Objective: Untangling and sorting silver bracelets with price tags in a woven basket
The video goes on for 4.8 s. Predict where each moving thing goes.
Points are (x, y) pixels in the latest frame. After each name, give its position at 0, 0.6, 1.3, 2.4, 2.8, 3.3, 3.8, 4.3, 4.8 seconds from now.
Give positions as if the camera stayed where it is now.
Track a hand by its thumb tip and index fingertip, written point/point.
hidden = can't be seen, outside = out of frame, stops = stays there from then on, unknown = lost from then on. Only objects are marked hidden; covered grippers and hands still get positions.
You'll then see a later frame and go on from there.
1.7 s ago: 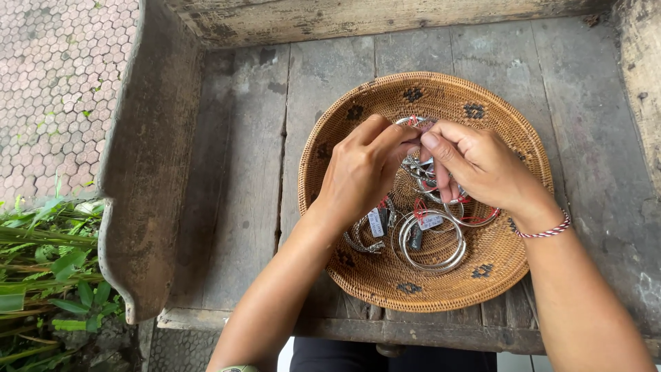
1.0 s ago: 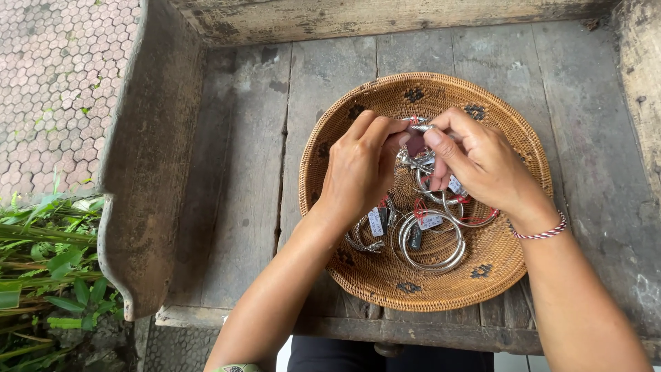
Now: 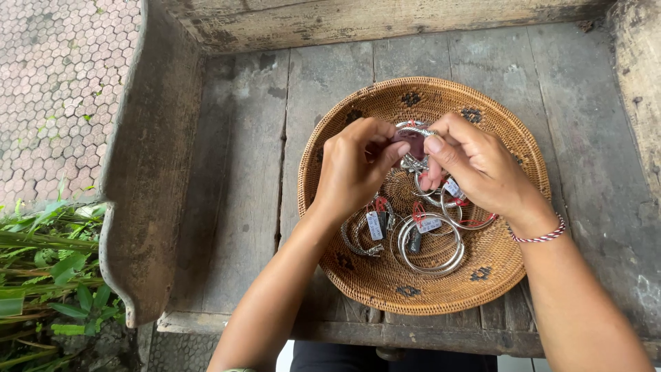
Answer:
silver open cuff bracelet: (415, 132) (416, 148) (413, 142) (416, 151) (414, 144) (414, 150) (413, 153) (414, 140) (416, 149)
small purple polishing cloth: (410, 144) (416, 137) (402, 152) (412, 138) (404, 158) (412, 139) (411, 146) (405, 162) (409, 141)
left hand: (406, 147)/(393, 143) (403, 151)/(403, 149) (410, 149)/(399, 146) (408, 149)/(401, 153) (414, 159)/(401, 153) (407, 157)/(400, 152) (410, 158)/(397, 159) (416, 164)/(393, 170) (412, 150)/(401, 155)
right hand: (429, 146)/(431, 156) (425, 152)/(425, 172) (426, 155)/(418, 165) (421, 160)/(429, 174) (427, 153)/(420, 163) (421, 156)/(426, 172) (420, 160)/(425, 177) (434, 147)/(430, 157) (422, 154)/(429, 174)

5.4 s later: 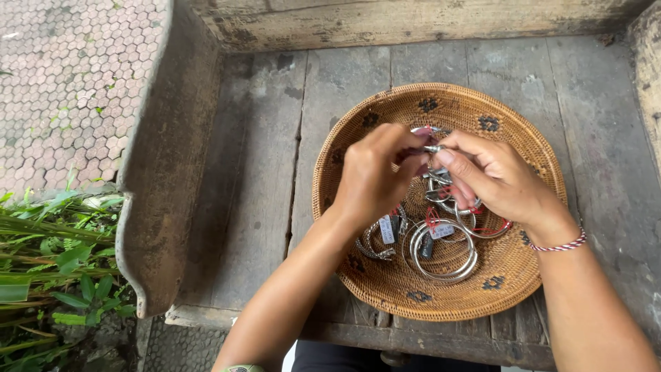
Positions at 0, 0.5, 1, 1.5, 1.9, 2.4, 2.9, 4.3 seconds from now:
silver open cuff bracelet: (430, 151) (456, 147) (443, 138) (452, 129) (433, 139) (427, 169) stops
small purple polishing cloth: (421, 136) (419, 155) (411, 143) (413, 144) (397, 128) (424, 162) (424, 158) (422, 164)
left hand: (425, 158)/(418, 151) (429, 156)/(416, 155) (421, 145)/(411, 144) (419, 137)/(412, 133) (403, 130)/(408, 117) (413, 163)/(428, 149) (406, 165)/(416, 155) (412, 168)/(423, 157)
right hand: (443, 157)/(436, 173) (446, 159)/(438, 154) (447, 146)/(436, 155) (458, 139)/(455, 131) (456, 146)/(441, 157) (432, 180)/(433, 193) (437, 179)/(441, 196) (435, 176)/(439, 195)

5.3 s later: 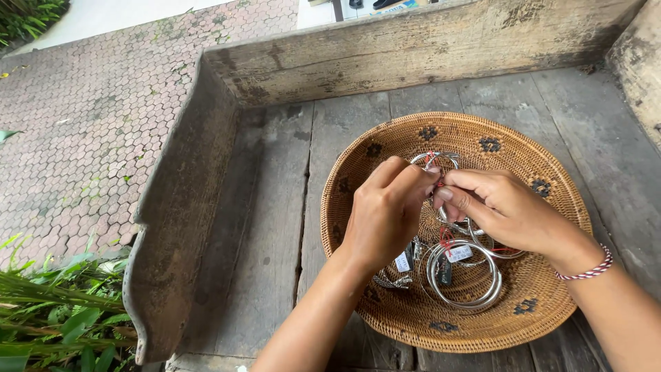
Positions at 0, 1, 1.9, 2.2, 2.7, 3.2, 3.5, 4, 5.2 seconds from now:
left hand: (420, 183)/(430, 176) (409, 180)/(418, 177) (406, 176)/(421, 173) (407, 184)/(431, 171) (397, 180)/(418, 167) (407, 179)/(420, 175) (395, 185)/(416, 174) (400, 182)/(414, 179) (407, 182)/(425, 176)
right hand: (440, 196)/(450, 215) (440, 198)/(445, 218) (439, 196)/(450, 219) (440, 196)/(450, 217) (438, 199)/(446, 219) (440, 194)/(443, 218) (440, 196)/(440, 217) (439, 194)/(434, 214) (438, 199)/(442, 213)

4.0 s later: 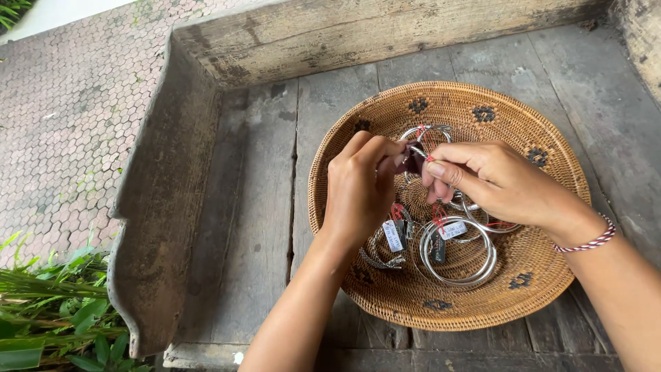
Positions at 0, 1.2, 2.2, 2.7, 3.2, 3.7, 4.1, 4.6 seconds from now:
silver open cuff bracelet: (419, 155) (423, 161) (420, 152) (424, 135) (416, 152) (423, 148) (428, 137) (426, 142)
small purple polishing cloth: (412, 159) (416, 163) (408, 162) (394, 146) (397, 155) (404, 151) (393, 138) (398, 138)
left hand: (389, 159)/(403, 155) (396, 159)/(414, 151) (396, 153)/(393, 152) (379, 145)/(380, 133) (389, 149)/(397, 137) (406, 153)/(410, 142) (390, 138)/(392, 128) (399, 143)/(401, 125)
right hand: (429, 170)/(426, 191) (429, 175)/(434, 189) (449, 150)/(440, 122) (443, 151)/(428, 158) (436, 174)/(426, 182) (443, 152)/(426, 173) (450, 143)/(434, 157) (441, 151)/(418, 154)

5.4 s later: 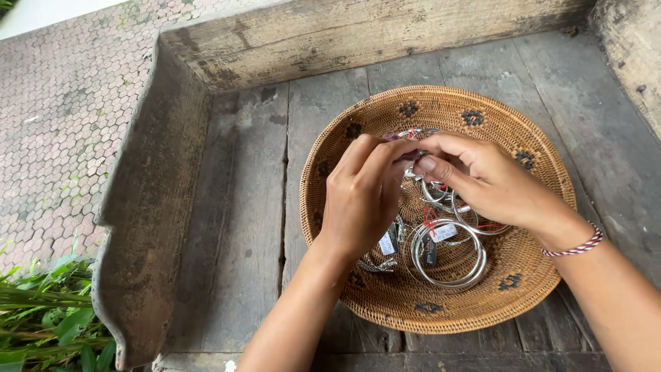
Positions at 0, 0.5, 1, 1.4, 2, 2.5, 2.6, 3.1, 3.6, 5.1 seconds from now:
small purple polishing cloth: (396, 145) (396, 145) (403, 156) (388, 157) (401, 149) (391, 160) (390, 162) (399, 153) (401, 155) (388, 155)
left hand: (398, 161)/(413, 143) (395, 158)/(409, 140) (395, 158)/(411, 146) (392, 155)/(393, 145) (403, 152)/(410, 141) (398, 162)/(400, 150) (401, 164)/(401, 157) (396, 151)/(407, 142) (385, 163)/(407, 144) (406, 165)/(395, 161)
right hand: (422, 165)/(404, 159) (414, 175)/(421, 193) (416, 174)/(425, 194) (420, 178)/(407, 188) (431, 172)/(433, 205) (427, 172)/(422, 201) (423, 175)/(418, 199) (426, 172)/(413, 200) (418, 180)/(434, 201) (424, 170)/(419, 191)

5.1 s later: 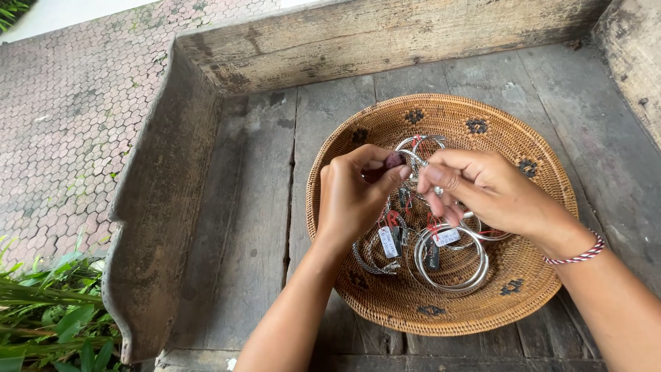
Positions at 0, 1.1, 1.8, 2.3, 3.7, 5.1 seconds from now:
left hand: (410, 171)/(400, 167) (399, 170)/(419, 166) (406, 166)/(393, 166) (389, 166)/(387, 158) (414, 169)/(400, 162) (399, 156)/(379, 170)
right hand: (427, 176)/(422, 196) (421, 181)/(423, 205) (431, 173)/(426, 197) (424, 178)/(424, 198) (433, 167)/(420, 178) (439, 160)/(414, 154)

